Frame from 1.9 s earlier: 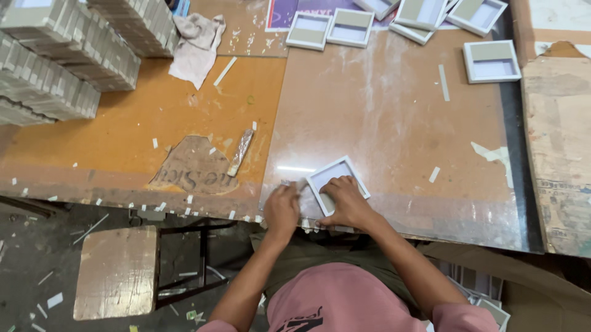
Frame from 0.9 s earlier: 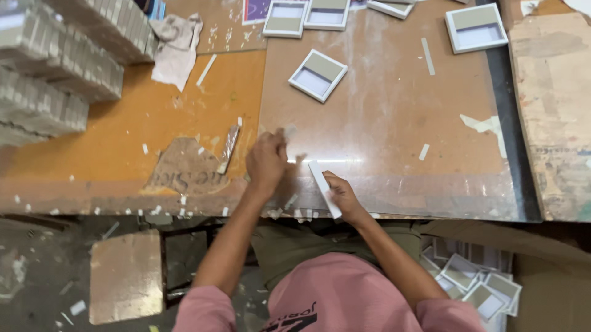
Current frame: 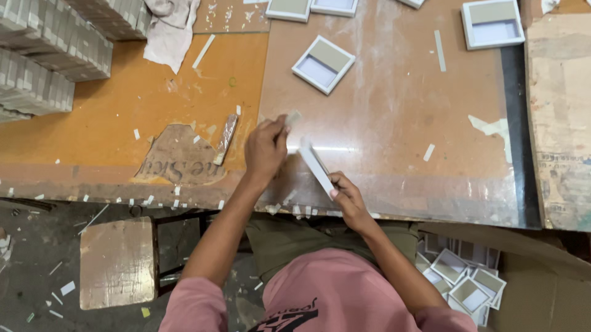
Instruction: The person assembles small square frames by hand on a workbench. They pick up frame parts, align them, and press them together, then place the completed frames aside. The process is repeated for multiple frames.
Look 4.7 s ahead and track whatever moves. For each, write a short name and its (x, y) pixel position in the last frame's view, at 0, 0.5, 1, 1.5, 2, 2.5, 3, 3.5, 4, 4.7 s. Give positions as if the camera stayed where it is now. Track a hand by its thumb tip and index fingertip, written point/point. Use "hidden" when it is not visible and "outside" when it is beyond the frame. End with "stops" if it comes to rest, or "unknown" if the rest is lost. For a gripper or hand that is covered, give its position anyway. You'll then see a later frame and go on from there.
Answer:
white square box frame with grey panel: (318, 170) (324, 166) (315, 173) (321, 167) (312, 168) (310, 179) (329, 171) (328, 172) (322, 178) (320, 178)
flat grey hand tool: (284, 126) (312, 177) (284, 129) (310, 188) (311, 192) (257, 137) (286, 173) (290, 185) (298, 211) (309, 248)
left hand: (290, 129)/(291, 117) (312, 181)/(316, 167) (289, 129)/(290, 126) (314, 195)/(318, 181) (311, 194)/(313, 180) (260, 130)/(258, 121) (286, 173)/(286, 166) (291, 194)/(295, 188) (300, 207)/(300, 197) (304, 252)/(307, 244)
right hand: (333, 192)/(325, 184) (323, 195)/(323, 173) (328, 204)/(319, 181) (327, 191)/(321, 180) (317, 203)/(312, 193) (315, 206)/(310, 197) (309, 191)/(320, 192) (314, 198)/(320, 194) (320, 214)/(319, 189) (310, 215)/(315, 190)

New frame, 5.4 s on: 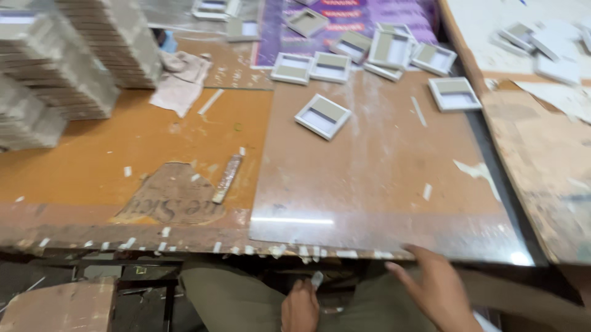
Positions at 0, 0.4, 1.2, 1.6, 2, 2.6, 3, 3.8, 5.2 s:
white square box frame with grey panel: (323, 116) (321, 120) (324, 137) (335, 172) (336, 200) (338, 206) (349, 211) (362, 212) (349, 218)
flat grey hand tool: (314, 283) hidden hidden (332, 281) (301, 192) (315, 256) (295, 212) (348, 264) (314, 232)
left hand: (312, 288)/(310, 288) (305, 274)/(300, 274) (318, 288)/(311, 286) (332, 291)/(327, 287) (301, 203)/(303, 196) (312, 261)/(314, 247) (314, 207)/(319, 203) (354, 260)/(357, 249) (318, 237)/(318, 220)
right hand: (394, 269)/(409, 248) (309, 136)/(317, 119) (310, 156)/(326, 148) (327, 201)/(337, 181) (337, 233)/(343, 206) (342, 243)/(353, 221) (364, 250)/(367, 226) (361, 217)/(356, 203) (350, 253)/(348, 216)

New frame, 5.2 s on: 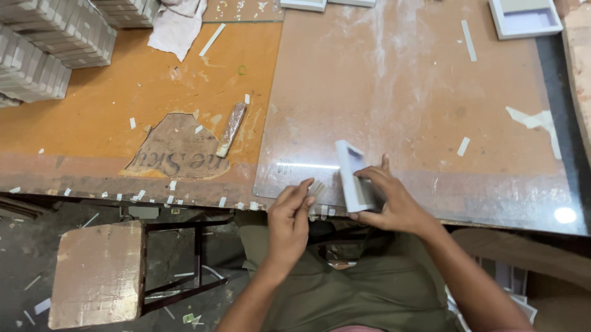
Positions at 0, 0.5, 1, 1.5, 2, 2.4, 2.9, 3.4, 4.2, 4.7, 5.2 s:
white square box frame with grey panel: (356, 178) (347, 176) (346, 163) (315, 175) (324, 164) (315, 170) (309, 190) (311, 181) (315, 176) (321, 190) (326, 192)
flat grey hand tool: (310, 194) (361, 207) (331, 173) (319, 182) (307, 192) (322, 198) (271, 139) (291, 171) (281, 135) (309, 192) (324, 201)
left hand: (314, 200)/(315, 181) (351, 210)/(366, 191) (319, 179)/(330, 158) (307, 174)/(318, 153) (326, 196)/(322, 158) (334, 203)/(331, 183) (285, 144)/(282, 137) (304, 176)/(297, 160) (288, 143)/(291, 132) (314, 196)/(315, 180) (323, 199)/(330, 186)
right hand: (354, 217)/(355, 175) (369, 213)/(343, 177) (336, 209)/(331, 180) (330, 202)/(324, 196) (324, 213)/(320, 196) (331, 216)/(323, 195) (326, 218)/(313, 200) (321, 227)/(315, 206) (329, 195)/(331, 199) (316, 221)/(320, 187) (333, 230)/(329, 191)

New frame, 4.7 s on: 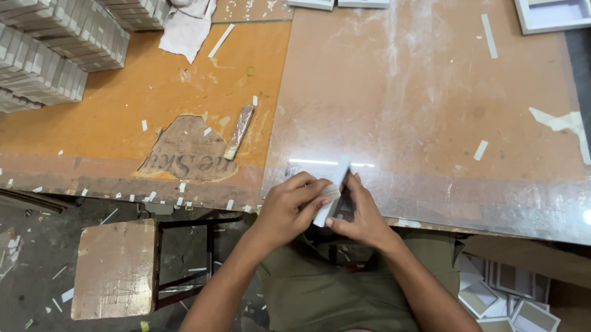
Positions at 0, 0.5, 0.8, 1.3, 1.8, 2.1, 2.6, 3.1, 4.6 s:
white square box frame with grey panel: (333, 191) (338, 193) (389, 195) (362, 179) (354, 180) (347, 179) (342, 179) (347, 184) hidden
flat grey hand tool: (320, 195) (337, 204) (292, 165) (307, 161) (343, 228) (317, 165) (330, 200) (299, 144) (325, 119)
left hand: (326, 199)/(328, 183) (336, 202)/(342, 189) (312, 147)/(308, 137) (320, 158)/(327, 144) (354, 224)/(365, 206) (336, 159)/(343, 146) (355, 215)/(368, 209) (306, 160)/(317, 144) (341, 107)/(339, 97)
right hand: (328, 224)/(332, 188) (345, 233)/(342, 191) (415, 214)/(383, 181) (365, 215)/(385, 173) (362, 205)/(379, 188) (356, 212)/(379, 197) (364, 212)/(368, 179) (328, 204)/(368, 175) (338, 27)/outside

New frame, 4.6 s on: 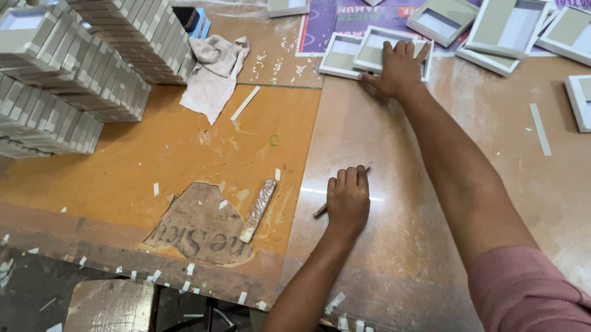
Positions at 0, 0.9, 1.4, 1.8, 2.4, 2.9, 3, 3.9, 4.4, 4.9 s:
white square box frame with grey panel: (392, 53) (416, 214) (422, 205) (425, 209) (415, 209) (425, 238) (421, 237) (397, 226) (402, 236) (374, 241)
flat grey hand tool: (342, 192) (340, 191) (339, 189) (346, 191) (351, 258) (350, 229) (350, 221) (337, 268) (355, 203) (334, 253)
left hand: (361, 180)/(360, 169) (353, 176)/(352, 169) (355, 179)/(356, 173) (366, 185)/(368, 173) (376, 258)/(381, 245) (366, 238)/(369, 218) (371, 228)/(374, 214) (337, 279)/(349, 265) (372, 203)/(381, 194) (352, 263)/(361, 248)
right hand: (361, 78)/(389, 46) (391, 248)/(403, 223) (389, 214)/(402, 210) (395, 248)/(403, 202) (393, 253)/(401, 206) (413, 283)/(404, 260) (417, 283)/(403, 262) (422, 270)/(411, 265) (404, 280)/(432, 269) (403, 275)/(390, 268)

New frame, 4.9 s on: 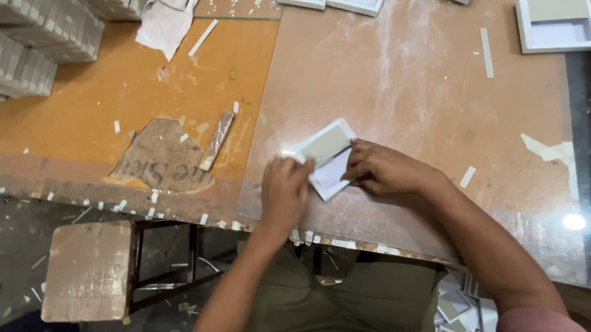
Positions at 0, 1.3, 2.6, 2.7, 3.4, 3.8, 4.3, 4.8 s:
white square box frame with grey panel: (330, 159) (333, 154) (330, 174) (329, 177) (318, 188) (328, 186) (330, 188) (329, 191)
flat grey hand tool: (291, 168) (327, 147) (259, 164) (254, 166) (275, 156) (321, 212) (329, 219) (338, 227)
left hand: (308, 177)/(315, 162) (328, 158)/(335, 128) (313, 187)/(317, 169) (286, 158)/(283, 148) (291, 156)/(292, 138) (338, 225)/(335, 196) (290, 170)/(300, 146) (349, 228)/(344, 195)
right hand: (354, 187)/(343, 182) (339, 180)/(349, 182) (335, 208)/(335, 197) (334, 208)/(336, 202) (327, 211)/(331, 192) (324, 232)/(334, 180) (332, 210)/(330, 185) (337, 251)/(351, 183)

